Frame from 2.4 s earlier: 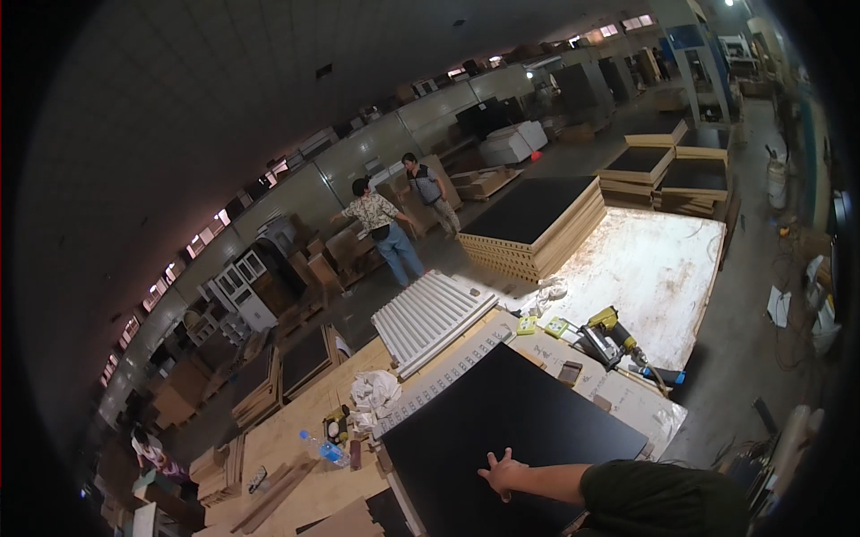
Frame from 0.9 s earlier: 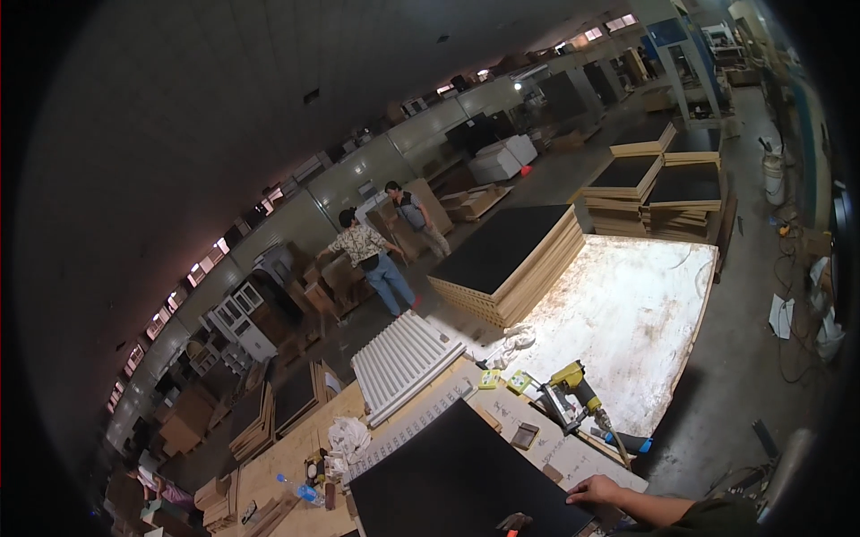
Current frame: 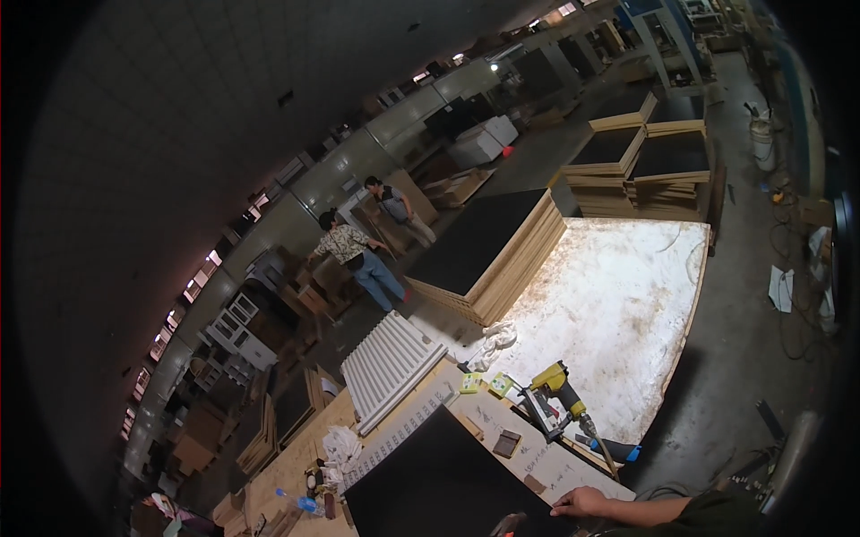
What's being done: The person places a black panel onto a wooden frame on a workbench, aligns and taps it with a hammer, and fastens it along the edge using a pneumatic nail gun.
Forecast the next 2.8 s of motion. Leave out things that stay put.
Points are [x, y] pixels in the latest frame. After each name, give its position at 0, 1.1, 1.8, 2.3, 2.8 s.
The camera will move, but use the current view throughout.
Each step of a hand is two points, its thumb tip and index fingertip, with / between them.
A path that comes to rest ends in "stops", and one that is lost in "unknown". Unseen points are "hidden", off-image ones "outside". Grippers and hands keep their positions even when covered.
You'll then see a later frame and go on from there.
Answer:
claw hammer with orange handle: [508, 533] [443, 489] [463, 457] [454, 511] [454, 518]
left hand: [473, 527]/[467, 514] [455, 493]/[443, 486] [466, 467]/[461, 465] [462, 517]/[455, 518] [461, 519]/[452, 518]
right hand: [551, 513]/[556, 507] [513, 488]/[517, 468] [528, 471]/[525, 457] [491, 432]/[483, 412] [477, 437]/[490, 427]

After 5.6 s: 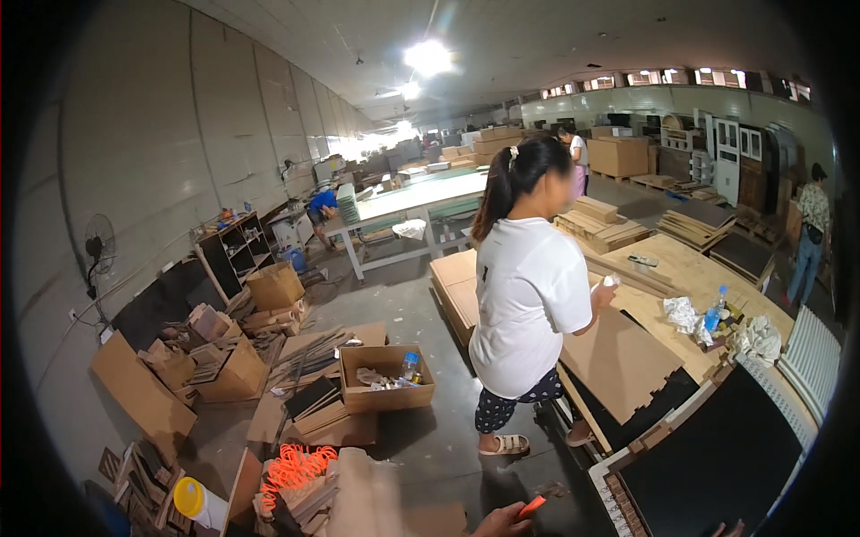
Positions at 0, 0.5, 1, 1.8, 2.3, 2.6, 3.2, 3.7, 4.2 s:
claw hammer with orange handle: [531, 507] [577, 490] [655, 506] [603, 494] [563, 499] [575, 508] [618, 459] [631, 453] [686, 409]
left hand: [535, 518]/[541, 507] [574, 511]/[571, 483] [639, 518]/[650, 520] [600, 508]/[605, 506] [564, 501]/[579, 500] [572, 506]/[587, 508] [615, 470]/[614, 466] [632, 460]/[627, 454] [681, 417]/[679, 410]

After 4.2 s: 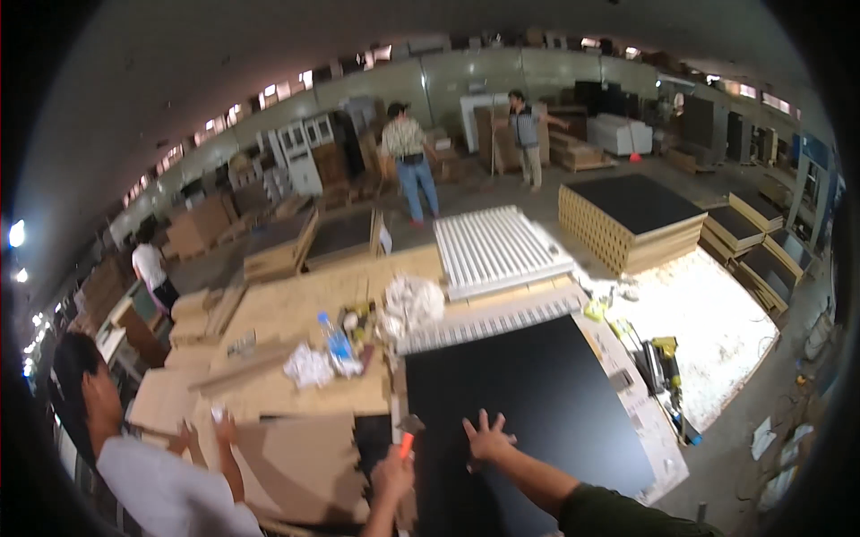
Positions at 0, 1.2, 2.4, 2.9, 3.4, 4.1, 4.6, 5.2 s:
claw hammer with orange handle: [404, 447] [419, 385] [458, 412] [511, 369] [552, 404] [599, 467] [595, 475] outside
left hand: [409, 457]/[400, 454] [426, 391]/[416, 392] [469, 418]/[454, 418] [519, 376]/[507, 375] [561, 411]/[549, 412] [606, 474]/[605, 454] [605, 481]/[592, 482] outside
right hand: [470, 468]/[468, 421] [472, 461]/[465, 417] [603, 449]/[617, 434] [605, 451]/[617, 435] [606, 457]/[616, 442] [612, 480]/[614, 472] [622, 476]/[622, 467] [641, 485]/[635, 471]

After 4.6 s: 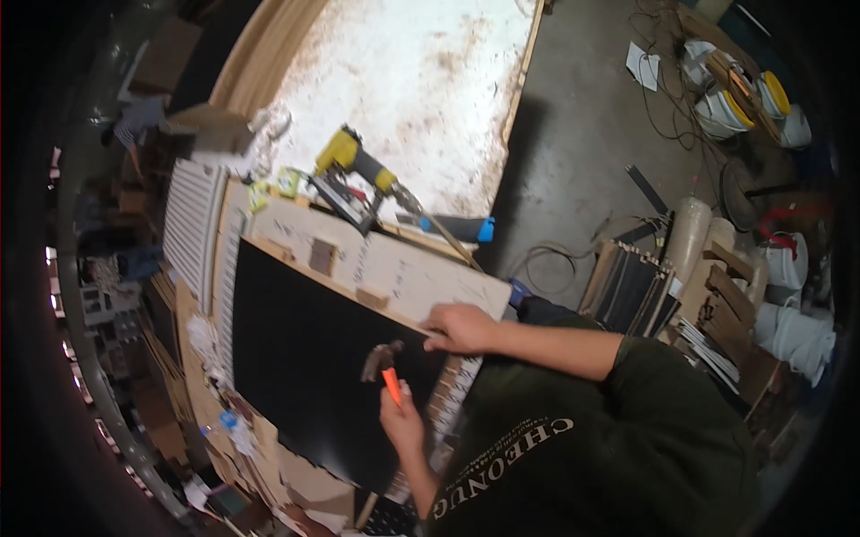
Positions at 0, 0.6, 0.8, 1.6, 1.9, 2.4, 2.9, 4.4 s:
claw hammer with orange handle: [392, 385] [395, 471] [435, 474] [463, 477] [458, 478] [469, 478] [472, 475] [493, 456]
left hand: [405, 385]/[402, 386] [403, 470]/[401, 464] [440, 473]/[438, 467] [471, 476]/[467, 471] [467, 477]/[463, 471] [477, 477]/[472, 471] [478, 475]/[474, 468] [498, 454]/[496, 455]
right hand: [432, 348]/[429, 330] [463, 344]/[436, 340] [462, 344]/[433, 340] [453, 357]/[421, 363] [451, 374]/[419, 377] [445, 386]/[411, 394] [437, 399]/[398, 404] [418, 424]/[378, 429]

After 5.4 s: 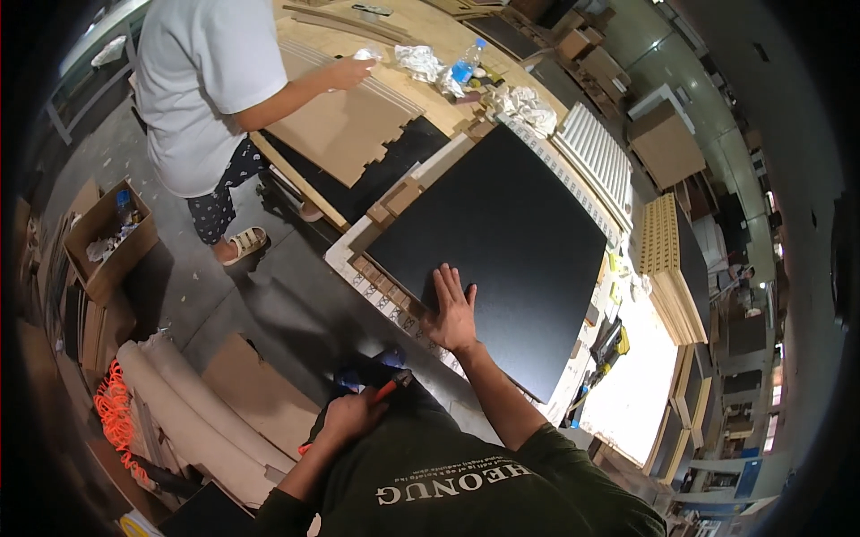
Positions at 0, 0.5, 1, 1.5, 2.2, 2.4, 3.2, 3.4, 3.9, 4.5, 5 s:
claw hammer with orange handle: [378, 396] [372, 400] [358, 382] [311, 370] [225, 354] [270, 330] [608, 359] [619, 391] stops
yellow pneumatic nail gun: [609, 346] [609, 346] [609, 346] [609, 346] [609, 346] [609, 346] [609, 346] [609, 346] [610, 346] [658, 375] [569, 345]
left hand: [385, 407]/[371, 397] [382, 408]/[369, 397] [351, 391]/[347, 377] [353, 357]/[340, 356] [289, 337]/[284, 329] [269, 337]/[275, 325] [514, 337]/[522, 311] [523, 339]/[532, 317] [519, 331]/[523, 309] [537, 336]/[535, 317] [517, 333]/[515, 329]
right hand: [432, 313]/[437, 270] [408, 294]/[423, 250] [372, 288]/[391, 242] [374, 280]/[392, 229] [349, 271]/[385, 224] [357, 277]/[392, 235] [574, 365]/[572, 361] [589, 393]/[589, 393] [587, 351]/[593, 354] [618, 375]/[633, 376] [487, 376]/[519, 336]

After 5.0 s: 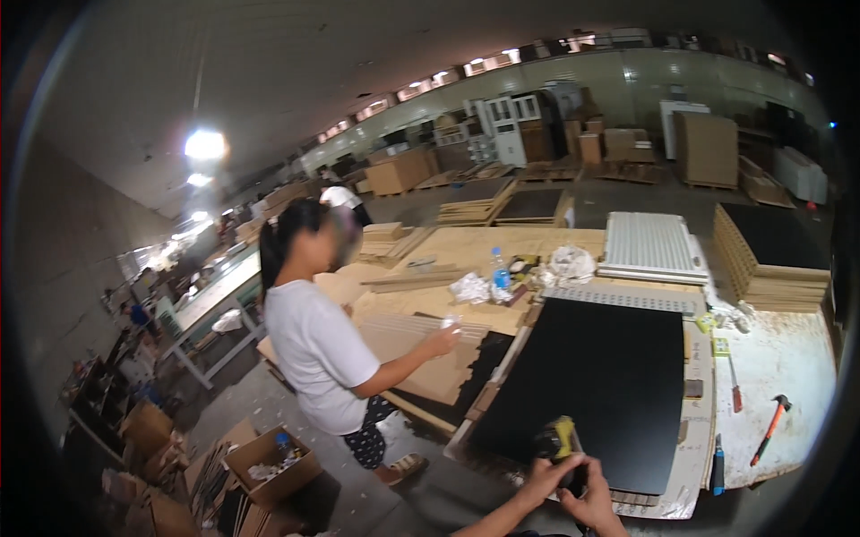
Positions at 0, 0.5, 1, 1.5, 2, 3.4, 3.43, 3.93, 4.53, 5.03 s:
yellow pneumatic nail gun: [562, 451] [331, 433] [552, 360] [660, 382] [652, 385] [439, 475] [435, 476] [433, 438] [418, 397] [439, 311]
left hand: [576, 457]/[580, 455] [334, 442]/[329, 430] [588, 363]/[577, 362] [670, 386]/[662, 383] [665, 387]/[660, 386] [450, 490]/[446, 482] [443, 492]/[440, 487] [442, 461]/[437, 453] [434, 447]/[443, 439] [480, 345]/[481, 350]
right hand: [558, 497]/[579, 459] [613, 472]/[620, 452] [664, 433]/[675, 421] [661, 426]/[669, 413] [663, 426]/[671, 413] [669, 432]/[679, 409] [668, 433]/[678, 410] [535, 408]/[559, 383] [526, 384]/[546, 357] [546, 400]/[559, 384]

